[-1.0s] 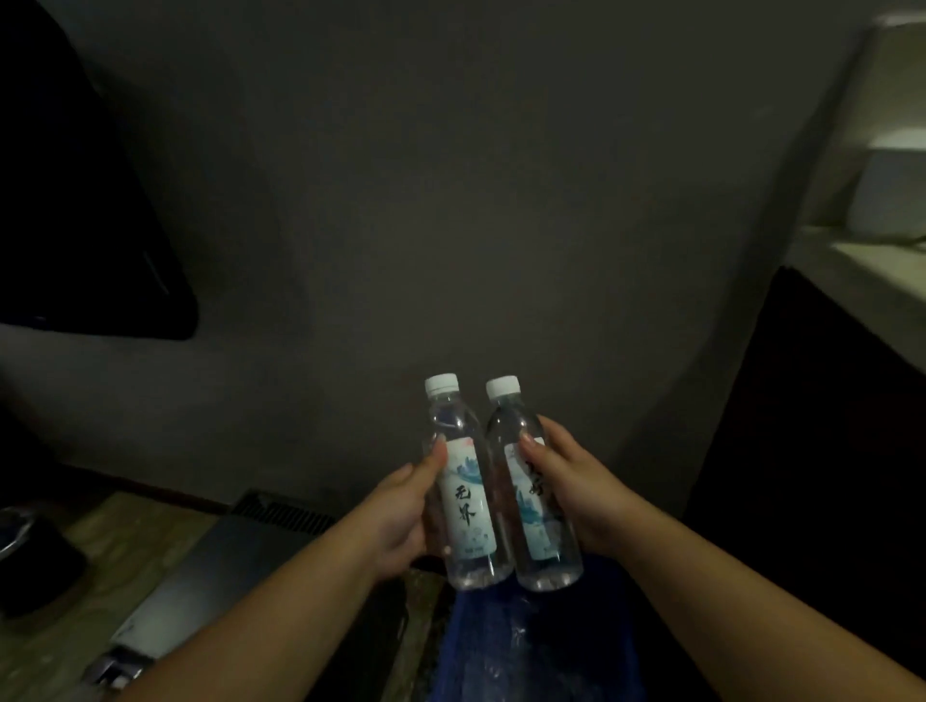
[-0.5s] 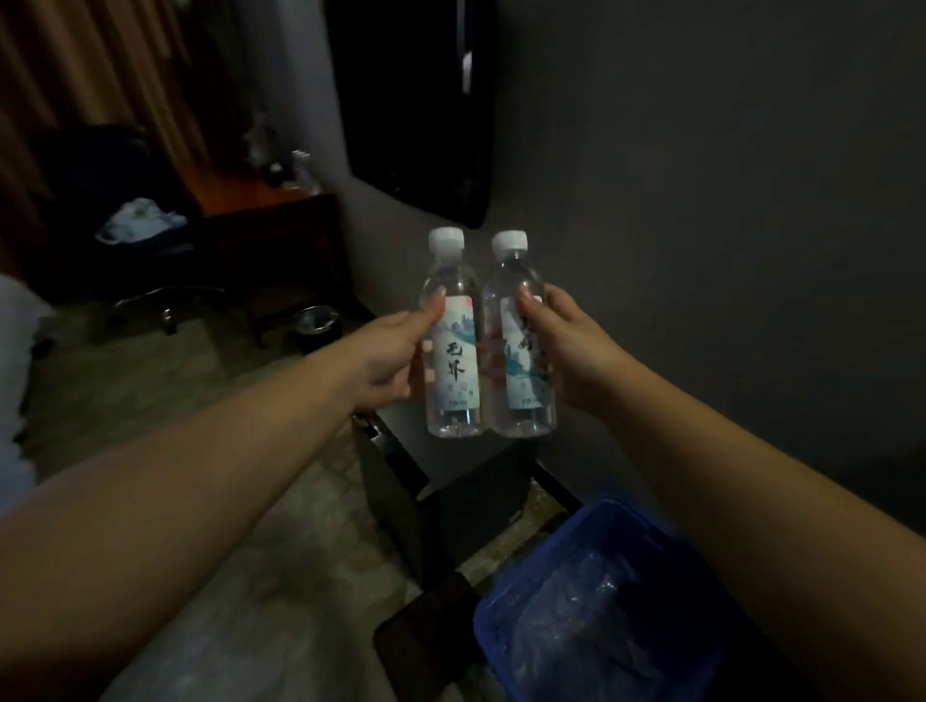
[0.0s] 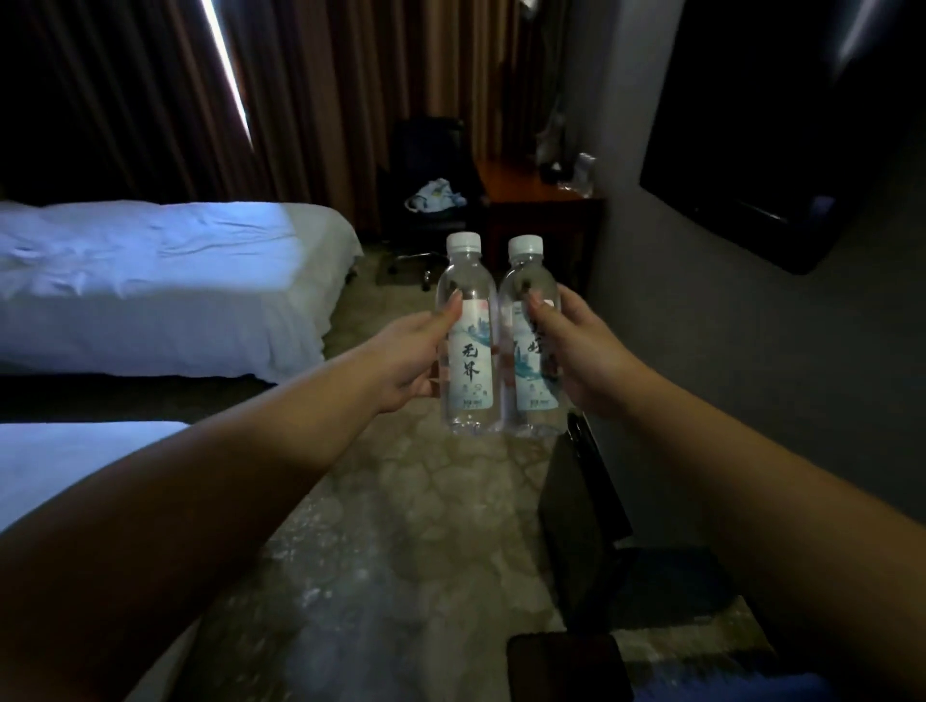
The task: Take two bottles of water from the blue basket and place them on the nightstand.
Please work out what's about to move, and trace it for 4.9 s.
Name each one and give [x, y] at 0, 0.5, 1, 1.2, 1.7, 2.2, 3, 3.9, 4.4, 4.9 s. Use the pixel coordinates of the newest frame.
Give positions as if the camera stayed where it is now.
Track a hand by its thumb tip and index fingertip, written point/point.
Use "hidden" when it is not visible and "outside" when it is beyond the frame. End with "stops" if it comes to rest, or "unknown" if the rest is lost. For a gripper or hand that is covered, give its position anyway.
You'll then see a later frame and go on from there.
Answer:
clear water bottle with white cap: [467, 340] [313, 310] [319, 294] [333, 273] [326, 249] [259, 226] [192, 206] [156, 199] [83, 202] [10, 204]
clear water bottle with white cap: [531, 340] [365, 309] [361, 289] [373, 264] [356, 242] [285, 219] [214, 206] [176, 185] [103, 191] [36, 193]
left hand: [464, 296]/[482, 327] [310, 284]/[319, 294] [328, 298]/[323, 267] [342, 275]/[334, 247] [330, 249]/[325, 232] [265, 224]/[259, 212] [198, 209]/[190, 198] [161, 194]/[145, 191] [87, 194]/[68, 192] outside
right hand: [525, 295]/[522, 283] [347, 284]/[361, 271] [354, 291]/[346, 259] [365, 268]/[354, 238] [352, 244]/[339, 218] [281, 220]/[269, 203] [211, 206]/[190, 196] [169, 188]/[154, 175] [95, 194]/[79, 183] [26, 194]/[13, 186]

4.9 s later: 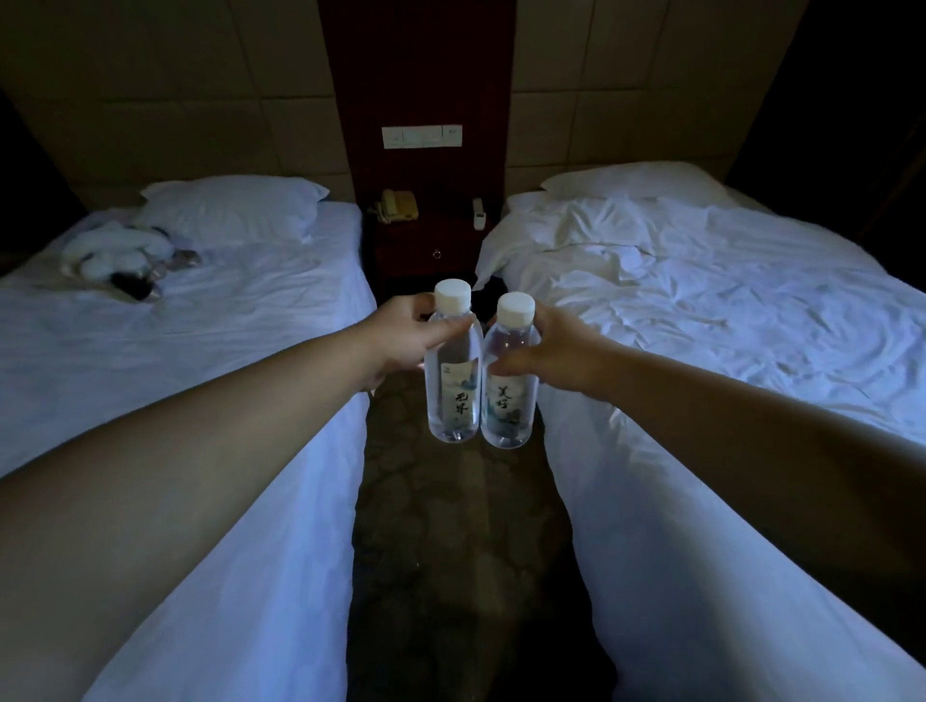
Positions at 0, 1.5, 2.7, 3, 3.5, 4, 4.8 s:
clear water bottle with white cap: [453, 365] [442, 155] [427, 125] [421, 127] [406, 133] [417, 156] [423, 175]
clear water bottle with white cap: [511, 373] [470, 154] [446, 116] [446, 121] [438, 129] [437, 157] [432, 175]
left hand: [469, 315]/[465, 303] [447, 132]/[446, 127] [430, 109]/[427, 105] [423, 110]/[417, 109] [409, 124]/[406, 123] [420, 151]/[417, 155] [425, 173]/[422, 174]
right hand: [490, 366]/[490, 335] [459, 143]/[459, 131] [436, 102]/[437, 99] [437, 107]/[439, 106] [433, 121]/[438, 119] [437, 153]/[440, 152] [431, 172]/[435, 173]

